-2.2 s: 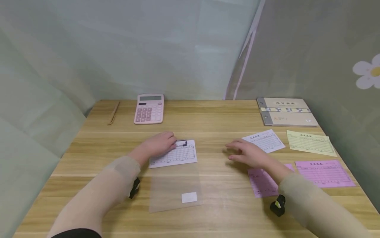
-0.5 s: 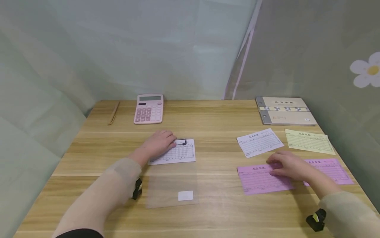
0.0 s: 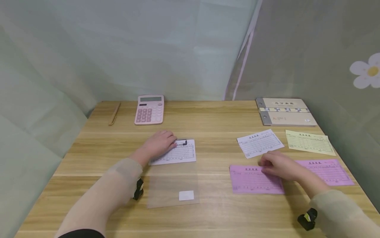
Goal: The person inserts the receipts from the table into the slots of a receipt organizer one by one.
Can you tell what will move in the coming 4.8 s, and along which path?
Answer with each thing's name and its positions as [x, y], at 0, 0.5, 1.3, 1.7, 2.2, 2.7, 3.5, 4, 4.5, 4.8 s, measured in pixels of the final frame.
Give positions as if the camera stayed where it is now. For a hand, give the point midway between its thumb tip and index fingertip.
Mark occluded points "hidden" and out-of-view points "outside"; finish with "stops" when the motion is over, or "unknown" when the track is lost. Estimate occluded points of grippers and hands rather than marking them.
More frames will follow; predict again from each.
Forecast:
pink receipt: [256, 179] [256, 180] [256, 180] [256, 181] [255, 179] [248, 169] [238, 171] [235, 172] [233, 171] [230, 166]
right hand: [256, 169] [257, 166] [270, 176] [268, 173] [269, 169] [264, 159] [247, 154] [246, 159] [246, 161] [242, 156]

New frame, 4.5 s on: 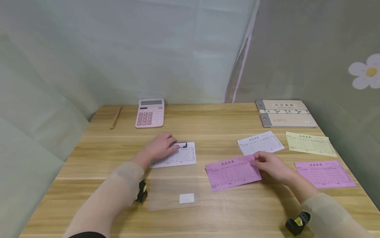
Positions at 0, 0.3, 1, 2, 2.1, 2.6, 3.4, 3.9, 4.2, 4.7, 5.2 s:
pink receipt: [233, 173] [230, 168] [192, 166] [176, 162] stops
right hand: [246, 163] [242, 158] [203, 157] [187, 155] stops

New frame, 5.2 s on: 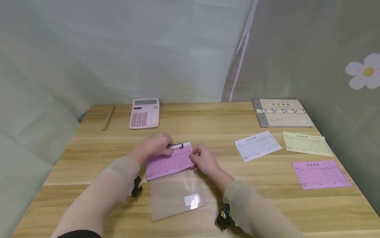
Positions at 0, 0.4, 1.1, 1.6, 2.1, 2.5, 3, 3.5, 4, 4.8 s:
right hand: [184, 156] [185, 156] [184, 156] [184, 157] [184, 159] [184, 159] [198, 154] [227, 149] [257, 145] [263, 145]

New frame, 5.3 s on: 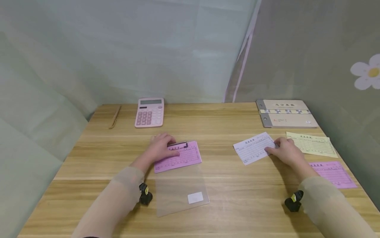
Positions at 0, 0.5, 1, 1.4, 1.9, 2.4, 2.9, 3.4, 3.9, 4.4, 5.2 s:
pink receipt: [178, 157] [178, 157] [178, 156] [177, 156] [176, 155] [176, 156] [177, 155] [177, 155] [177, 155] [177, 156] [168, 161]
white receipt: [255, 148] [255, 148] [255, 148] [255, 148] [255, 149] [255, 149] [254, 149] [254, 148] [254, 147] [242, 141] [196, 155]
right hand: [264, 146] [265, 146] [265, 147] [264, 146] [265, 147] [265, 147] [264, 147] [264, 146] [264, 147] [249, 138] [201, 148]

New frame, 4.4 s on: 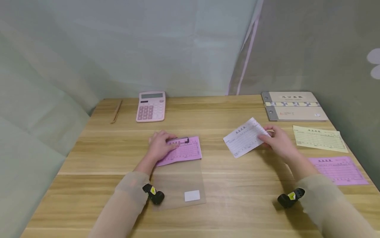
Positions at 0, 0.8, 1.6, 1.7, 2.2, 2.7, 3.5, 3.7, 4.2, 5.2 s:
pink receipt: [179, 151] [170, 156] [172, 155] [172, 154] [191, 139] [192, 139] [154, 163] [154, 164] [193, 141] [193, 140]
white receipt: [246, 138] [197, 153] [191, 163] [188, 164] [181, 158] [180, 158] [177, 159] stops
clear plastic clipboard: [178, 172] [178, 174] [175, 186] [174, 188] [179, 180] [179, 180] [177, 180] [176, 181] [176, 178] [177, 176]
right hand: [254, 133] [204, 144] [197, 153] [196, 156] [190, 157] [188, 160] [185, 162] stops

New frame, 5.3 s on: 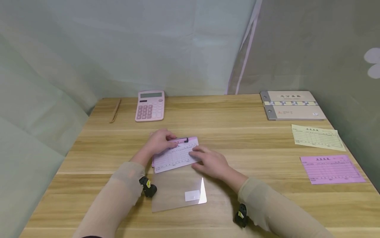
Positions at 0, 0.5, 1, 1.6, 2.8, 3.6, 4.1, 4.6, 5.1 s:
pink receipt: [331, 169] [331, 169] [331, 169] [331, 169] [331, 169] [328, 170] [317, 169] [298, 167] [298, 165]
right hand: [184, 159] [183, 157] [183, 160] [182, 159] [244, 138] [319, 161] [308, 161] [288, 159] [311, 156]

